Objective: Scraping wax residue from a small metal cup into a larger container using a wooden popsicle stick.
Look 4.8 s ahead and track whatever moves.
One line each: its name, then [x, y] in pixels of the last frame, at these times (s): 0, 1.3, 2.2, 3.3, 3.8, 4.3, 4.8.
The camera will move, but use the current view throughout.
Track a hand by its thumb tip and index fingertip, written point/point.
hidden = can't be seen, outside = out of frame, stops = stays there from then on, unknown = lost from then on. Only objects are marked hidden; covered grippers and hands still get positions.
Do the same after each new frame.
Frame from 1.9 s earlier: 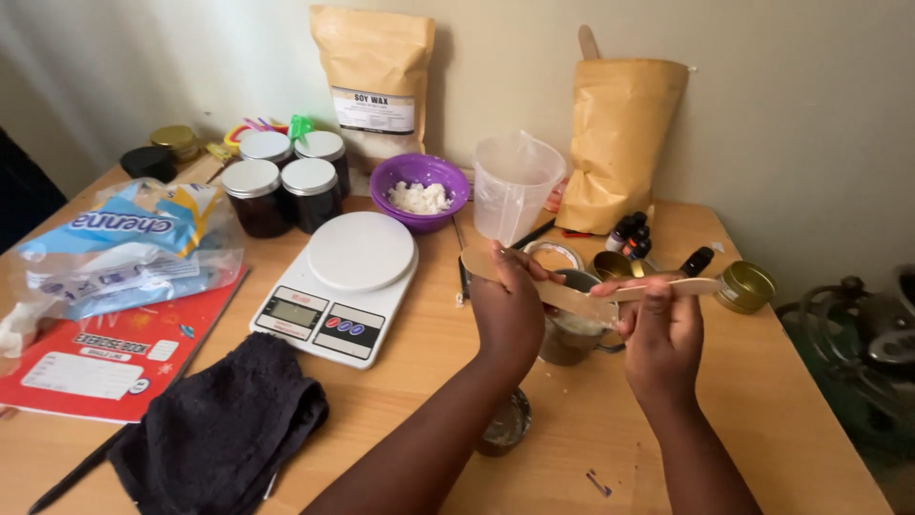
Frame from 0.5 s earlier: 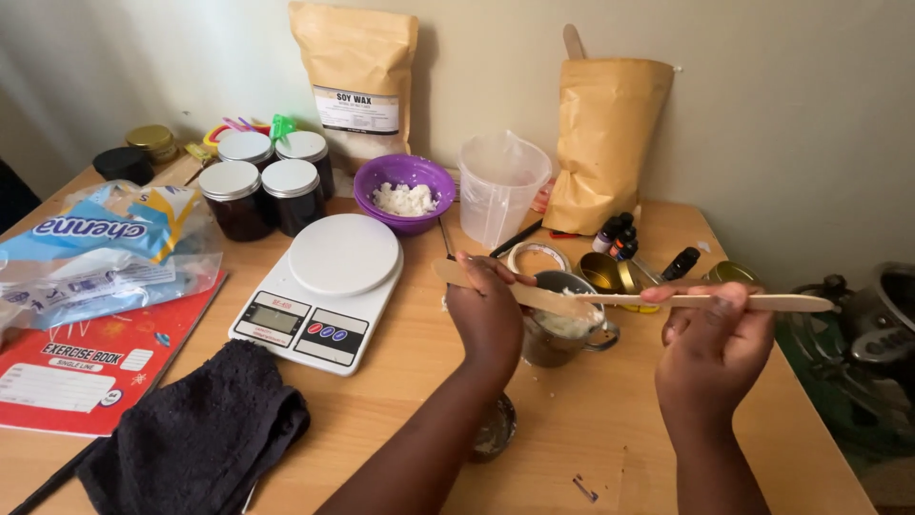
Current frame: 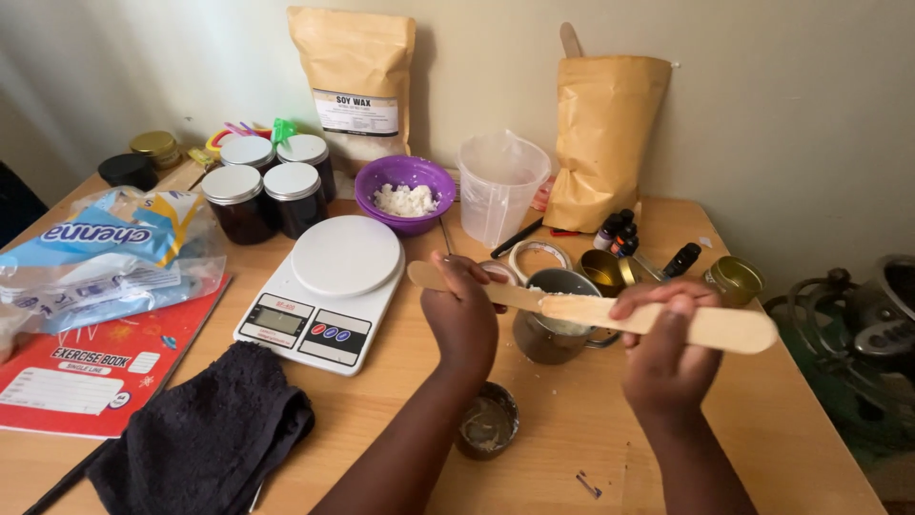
wooden popsicle stick: [489, 290] [509, 300] [491, 293] [503, 295] [503, 291] [508, 288] [500, 284]
wooden popsicle stick: [655, 319] [665, 305] [641, 319] [667, 291] [702, 302] [708, 322] [546, 365]
left hand: [438, 251]/[488, 283] [462, 265]/[510, 297] [444, 262]/[488, 288] [467, 266]/[505, 288] [470, 254]/[517, 287] [529, 299]/[515, 288] [460, 464]/[484, 403]
right hand: [683, 297]/[661, 300] [677, 280]/[656, 291] [645, 296]/[624, 309] [681, 276]/[673, 285] [729, 292]/[717, 294] [745, 312]/[743, 292] [554, 344]/[523, 336]

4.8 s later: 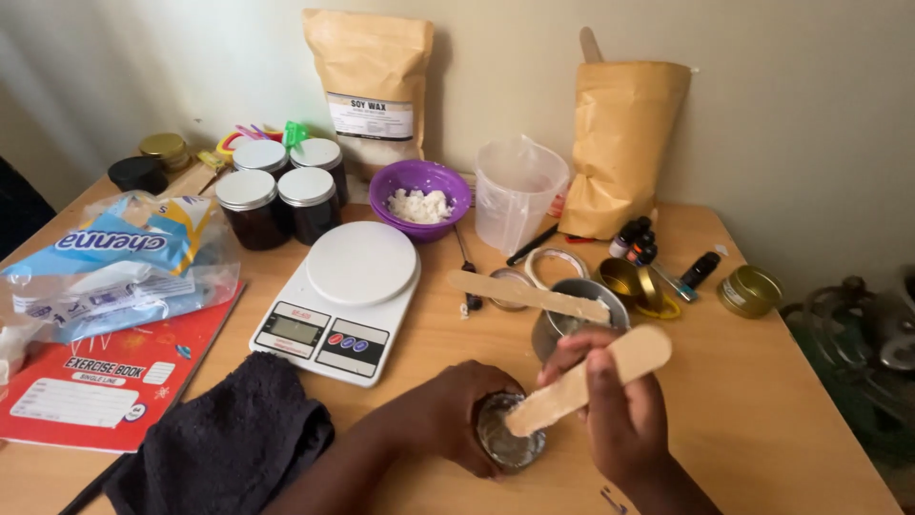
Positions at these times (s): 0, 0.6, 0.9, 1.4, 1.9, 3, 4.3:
wooden popsicle stick: [589, 382] [576, 381] [587, 373] [606, 422] [589, 401] [576, 384] [576, 388]
small metal cup: [509, 431] [497, 363] [494, 353] [524, 407] [512, 413] [520, 418] [518, 410]
left hand: [496, 480]/[516, 416] [506, 394]/[501, 337] [513, 389]/[497, 325] [514, 439]/[541, 383] [493, 444]/[521, 395] [500, 443]/[533, 395] [498, 445]/[528, 378]
right hand: [599, 361]/[562, 351] [561, 360]/[553, 355] [574, 355]/[549, 346] [571, 420]/[550, 421] [560, 395]/[545, 400] [556, 369]/[538, 388] [676, 360]/[604, 418]

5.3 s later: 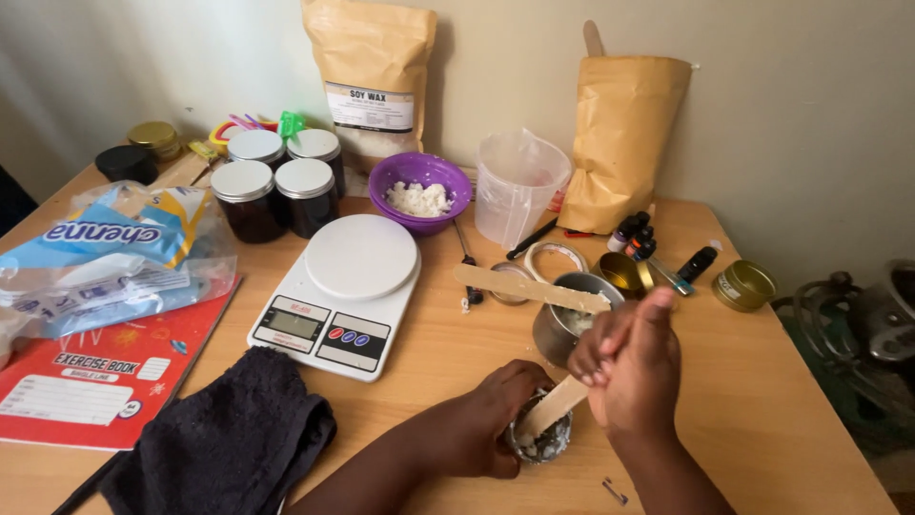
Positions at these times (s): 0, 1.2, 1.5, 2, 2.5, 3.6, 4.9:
wooden popsicle stick: [575, 388] [591, 435] [565, 433] [586, 444] [580, 435] [601, 445] [578, 448]
small metal cup: [539, 428] [508, 377] [508, 372] [502, 366] [504, 371] [507, 378] [506, 367]
left hand: [513, 466]/[556, 398] [509, 388]/[520, 341] [513, 380]/[512, 333] [500, 379]/[503, 332] [512, 382]/[513, 335] [510, 378]/[521, 343] [501, 377]/[509, 331]
right hand: [671, 297]/[613, 352] [572, 433]/[554, 392] [564, 438]/[545, 404] [582, 416]/[547, 403] [577, 453]/[558, 401] [607, 444]/[580, 418] [583, 435]/[549, 416]

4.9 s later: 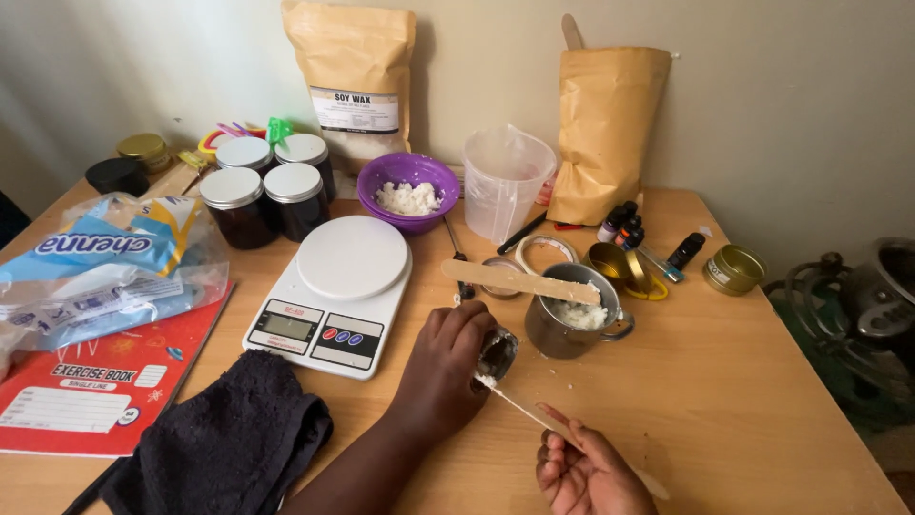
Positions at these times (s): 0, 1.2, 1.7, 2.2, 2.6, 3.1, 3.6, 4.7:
wooden popsicle stick: [572, 436] [616, 437] [590, 429] [569, 430] [573, 431] [604, 424] [558, 427] [636, 395]
small metal cup: [495, 358] [502, 370] [498, 369] [499, 382] [501, 379] [496, 372] [494, 364] [530, 353]
left hand: [490, 368]/[495, 323] [511, 436]/[505, 336] [485, 412]/[508, 337] [487, 415]/[517, 356] [497, 402]/[520, 350] [509, 385]/[514, 342] [492, 403]/[504, 337] [533, 367]/[540, 311]
right hand: [576, 423]/[543, 406] [612, 424]/[592, 400] [589, 472]/[562, 407] [566, 443]/[543, 414] [571, 443]/[547, 407] [573, 408]/[553, 388] [562, 452]/[534, 411] [628, 377]/[586, 357]

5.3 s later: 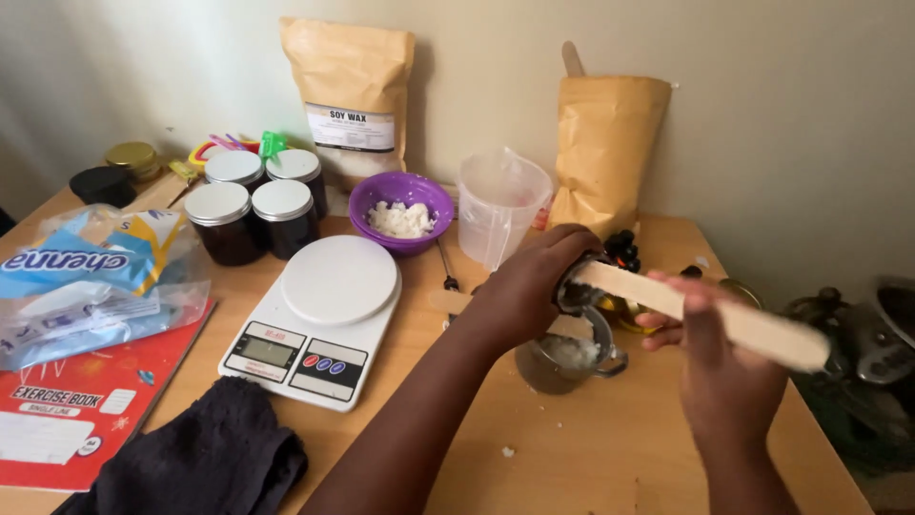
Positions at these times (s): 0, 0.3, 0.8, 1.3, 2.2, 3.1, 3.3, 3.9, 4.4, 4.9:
wooden popsicle stick: [695, 310] [671, 343] [655, 362] [665, 352] [621, 371] [700, 338] [693, 342] [682, 348] [690, 345] [724, 351]
small metal cup: [579, 283] [573, 286] [577, 286] [575, 290] [590, 290] [594, 292] [589, 291] [591, 282] [590, 301] [593, 310]
left hand: [557, 290]/[600, 258] [561, 313]/[587, 255] [571, 305]/[591, 263] [575, 307]/[589, 261] [593, 315]/[601, 259] [581, 325]/[606, 265] [556, 316]/[599, 262] [573, 322]/[596, 252] [581, 331]/[610, 270] [582, 315]/[621, 281]
right hand: [693, 295]/[667, 287] [667, 336]/[643, 327] [636, 344]/[615, 346] [647, 334]/[633, 341] [578, 360]/[594, 346] [699, 320]/[673, 321] [675, 329]/[667, 337] [673, 332]/[647, 327] [667, 333]/[653, 338] [698, 325]/[683, 330]

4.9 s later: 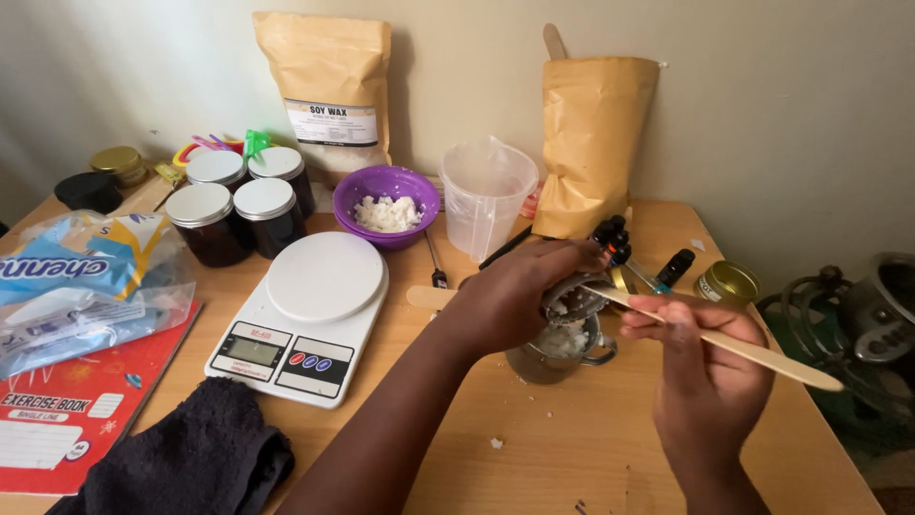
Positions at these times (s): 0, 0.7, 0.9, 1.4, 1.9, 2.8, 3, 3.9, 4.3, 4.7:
wooden popsicle stick: [706, 335] [686, 316] [716, 319] [750, 321] [728, 318] [745, 314] [727, 296] [692, 295] [725, 297] [758, 306]
small metal cup: [575, 298] [570, 307] [569, 306] [557, 237] [553, 246] [524, 260] [531, 219] [556, 246] [547, 240] [534, 255]
left hand: [564, 302]/[602, 267] [571, 301]/[598, 293] [558, 295]/[593, 290] [570, 292]/[543, 201] [513, 227]/[580, 259] [486, 261]/[514, 262] [502, 221]/[536, 222] [556, 242]/[548, 242] [560, 246]/[536, 229] [528, 298]/[542, 220]
right hand: [679, 309]/[664, 315] [660, 298]/[652, 307] [690, 299]/[685, 303] [760, 298]/[741, 309] [741, 297]/[728, 301] [809, 292]/[770, 304] [794, 287]/[749, 284] [744, 285]/[709, 283] [787, 285]/[737, 291] [817, 302]/[766, 306]

